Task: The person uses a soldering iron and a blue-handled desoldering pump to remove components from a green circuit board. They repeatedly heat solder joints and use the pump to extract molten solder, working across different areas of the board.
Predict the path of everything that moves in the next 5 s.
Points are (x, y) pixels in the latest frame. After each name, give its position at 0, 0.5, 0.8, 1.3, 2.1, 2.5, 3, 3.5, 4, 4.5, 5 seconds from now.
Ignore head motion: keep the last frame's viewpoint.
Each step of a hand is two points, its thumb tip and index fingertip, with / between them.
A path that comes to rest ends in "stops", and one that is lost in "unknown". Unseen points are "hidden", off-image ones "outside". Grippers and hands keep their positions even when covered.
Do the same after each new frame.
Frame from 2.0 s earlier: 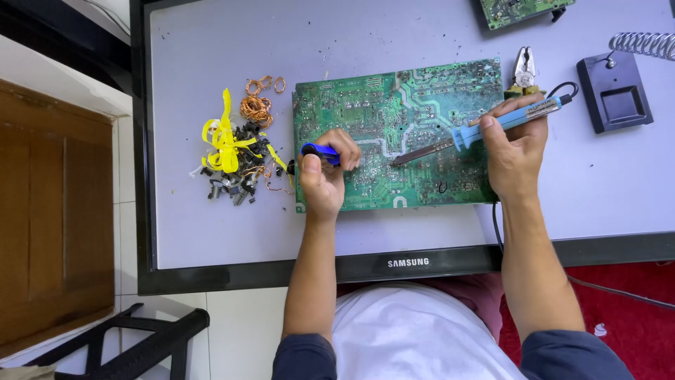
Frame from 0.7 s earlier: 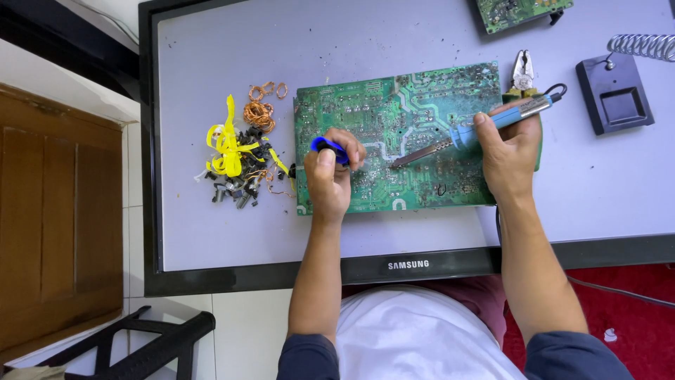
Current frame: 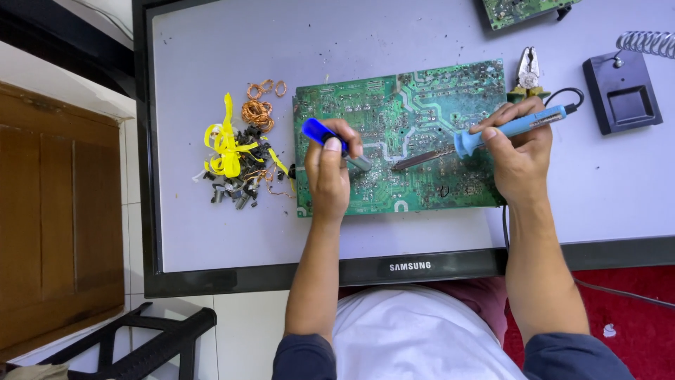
light blue soldering iron: (481, 138) (492, 135) (492, 135) (492, 134) (479, 132) (477, 136) (471, 142) (440, 166) (481, 144) (501, 145) (494, 155)
blue desoldering pump: (334, 144) (354, 149) (365, 150) (369, 148) (351, 159) (349, 143) (337, 136) (325, 141) (347, 147) (373, 152) (319, 148)
left hand: (339, 143)/(353, 139) (355, 149)/(369, 148) (368, 151)/(384, 146) (386, 152)/(391, 145) (339, 158)/(370, 171) (356, 145)/(374, 147) (340, 135)/(360, 135) (349, 140)/(337, 125) (370, 147)/(362, 132) (396, 156)/(395, 146) (302, 150)/(337, 145)
right hand: (486, 125)/(503, 120) (504, 114)/(515, 113) (503, 113)/(515, 113) (503, 110)/(515, 112) (495, 112)/(504, 112) (489, 115)/(502, 115) (465, 137)/(489, 126) (424, 174)/(431, 165) (492, 124)/(503, 131) (521, 123)/(528, 136) (513, 135)/(521, 142)

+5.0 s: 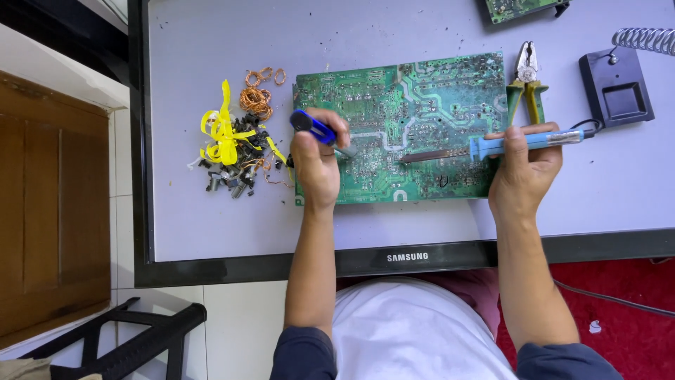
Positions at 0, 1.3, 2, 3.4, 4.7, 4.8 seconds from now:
light blue soldering iron: (494, 147) (468, 149) (445, 152) (492, 141) (486, 144) (487, 144)
left hand: (306, 134)/(340, 131) (331, 127)/(349, 129) (343, 134)/(328, 116) (333, 129)/(337, 121) (329, 125)/(344, 125) (329, 127)/(345, 126)
right hand: (513, 127)/(520, 135) (465, 142)/(484, 137) (432, 147)/(448, 139) (513, 128)/(514, 136) (505, 126)/(511, 135) (503, 127)/(512, 135)

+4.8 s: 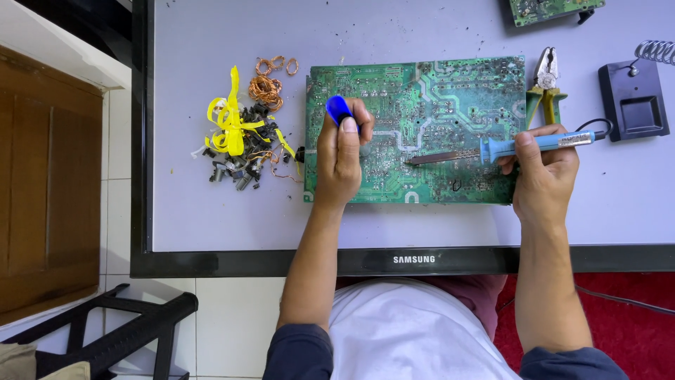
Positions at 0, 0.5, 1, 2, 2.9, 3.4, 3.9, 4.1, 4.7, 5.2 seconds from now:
light blue soldering iron: (504, 149) (497, 142) (459, 150) (497, 149) (508, 155) stops
blue desoldering pump: (346, 120) (343, 121) (345, 123) (364, 132) (360, 131) (347, 142) (355, 134) (356, 134) (346, 134) (343, 135)
left hand: (352, 123)/(368, 123) (347, 119)/(365, 122) (349, 124)/(365, 125) (384, 133)/(376, 118) (386, 132)/(381, 120) (332, 140)/(365, 154) (362, 134)/(378, 138) (364, 135)/(380, 135) (350, 135)/(368, 137) (346, 136)/(364, 138)
right hand: (524, 132)/(531, 141) (496, 134)/(511, 135) (440, 152)/(460, 149) (496, 152)/(499, 144) (526, 150)/(519, 149) (522, 145)/(515, 149) (523, 144)/(518, 146) stops

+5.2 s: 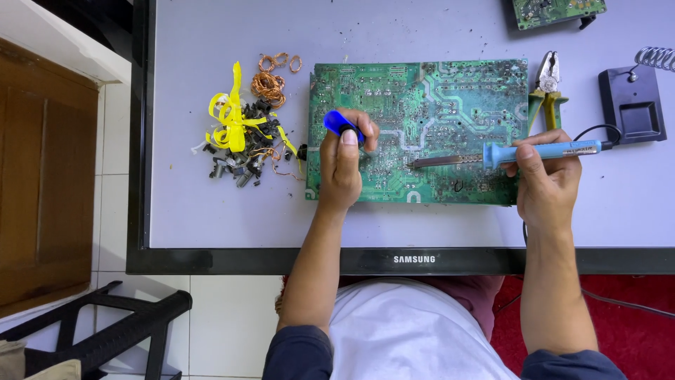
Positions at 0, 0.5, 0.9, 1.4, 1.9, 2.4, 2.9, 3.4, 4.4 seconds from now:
light blue soldering iron: (508, 154) (484, 153) (456, 141) (464, 125) (507, 163) (524, 164) (509, 159) stops
blue desoldering pump: (349, 131) (349, 132) (349, 130) (348, 136) (375, 137) (399, 145) (348, 135) (352, 131) (352, 129)
left hand: (353, 132)/(370, 135) (353, 131)/(372, 134) (353, 130)/(370, 129) (381, 144)/(363, 127) (401, 142)/(394, 131) (421, 152)/(421, 143) (325, 143)/(368, 141) (351, 128)/(373, 148) (358, 132)/(377, 126)
right hand: (525, 145)/(525, 148) (475, 156)/(486, 145) (439, 135)/(460, 142) (453, 106)/(481, 136) (514, 167)/(513, 155) (540, 158)/(536, 154) (528, 151)/(516, 153) stops

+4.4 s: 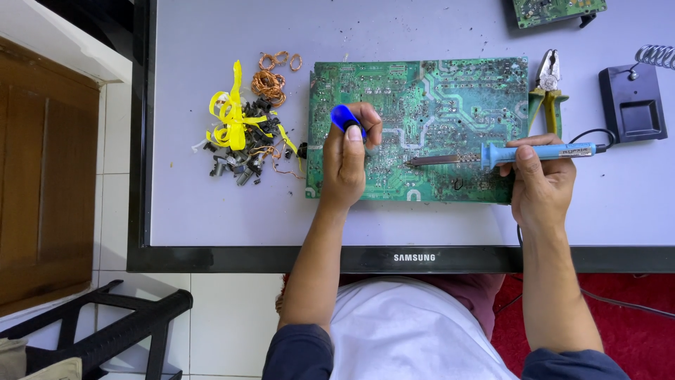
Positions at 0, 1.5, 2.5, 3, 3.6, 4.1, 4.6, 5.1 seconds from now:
light blue soldering iron: (506, 154) (456, 158) (520, 163) (504, 160) (494, 159) (459, 141) (473, 113) (498, 137)
blue desoldering pump: (352, 127) (347, 129) (394, 142) (351, 132) (361, 136) (361, 127) (343, 128) (365, 135)
left hand: (357, 129)/(377, 123) (371, 129)/(362, 112) (419, 149)/(417, 140) (341, 144)/(374, 134) (363, 134)/(387, 149) (370, 132)/(389, 134) (368, 134)/(358, 113) (386, 137)/(377, 119)
right hand: (526, 147)/(517, 150) (441, 159)/(454, 162) (540, 153)/(533, 157) (526, 147)/(525, 153) (495, 136)/(512, 149) (450, 120)/(465, 137) (479, 87)/(485, 101) (513, 112)/(518, 129)

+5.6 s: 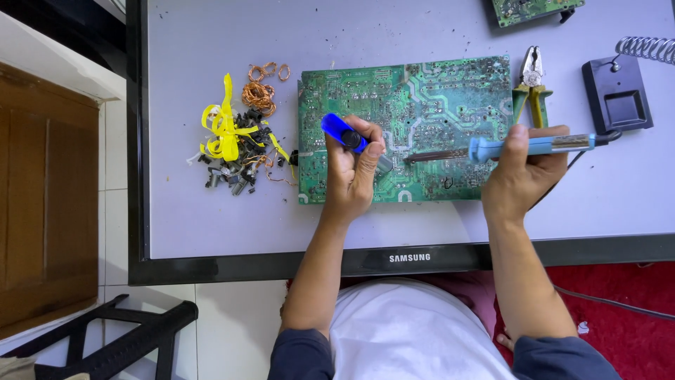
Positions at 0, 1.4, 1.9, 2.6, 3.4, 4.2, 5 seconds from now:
light blue soldering iron: (498, 149) (491, 155) (467, 163) (453, 124) (500, 146) (510, 147) (502, 147)
blue desoldering pump: (355, 141) (342, 149) (350, 138) (338, 137) (361, 140) (345, 141) (363, 142)
left hand: (377, 146)/(369, 129) (330, 147)/(362, 165) (357, 139)/(375, 140) (342, 138)/(356, 130) (383, 142)/(376, 128) (338, 148)/(363, 141) (372, 144)/(386, 146)
right hand: (523, 126)/(524, 148) (513, 137)/(514, 152) (471, 140)/(480, 158) (456, 100)/(462, 118) (522, 123)/(521, 142) (538, 133)/(546, 135) (533, 135)/(551, 135)

